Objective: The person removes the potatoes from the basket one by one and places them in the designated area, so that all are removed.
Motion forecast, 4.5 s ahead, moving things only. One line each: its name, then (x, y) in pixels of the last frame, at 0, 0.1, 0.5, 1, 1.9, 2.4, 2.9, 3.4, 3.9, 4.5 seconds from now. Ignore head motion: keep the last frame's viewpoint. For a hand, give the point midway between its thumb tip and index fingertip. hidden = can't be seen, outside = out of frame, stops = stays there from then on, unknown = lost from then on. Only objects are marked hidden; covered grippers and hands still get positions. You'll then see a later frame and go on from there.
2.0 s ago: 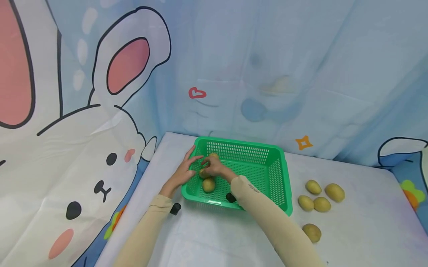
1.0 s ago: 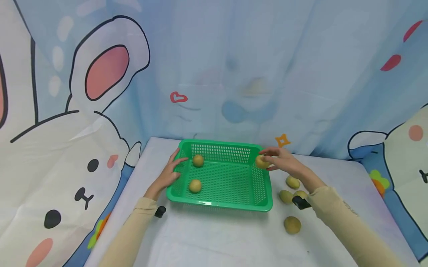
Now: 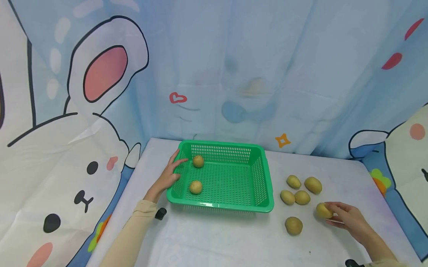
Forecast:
right hand: (333, 201) (333, 205) (331, 205) (334, 199) (322, 179) (277, 159) (256, 152) (247, 148) (212, 164) (203, 181)

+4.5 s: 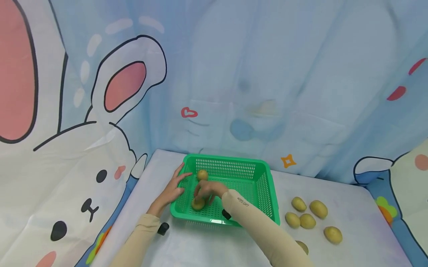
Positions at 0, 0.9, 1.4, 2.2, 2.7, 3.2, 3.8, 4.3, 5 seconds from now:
pale yellow potato: (198, 202) (232, 183) (309, 208) (330, 259) (326, 261) stops
right hand: (207, 197) (243, 179) (320, 200) (342, 251) (336, 251) unknown

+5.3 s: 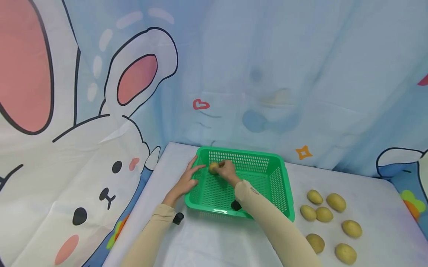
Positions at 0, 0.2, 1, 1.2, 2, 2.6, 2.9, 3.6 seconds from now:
golden round potato: (214, 168) (213, 168) (215, 171) (217, 169) (267, 186) (331, 209) (342, 231) (357, 262)
right hand: (229, 165) (228, 165) (228, 167) (231, 166) (282, 182) (344, 205) (355, 227) (374, 254)

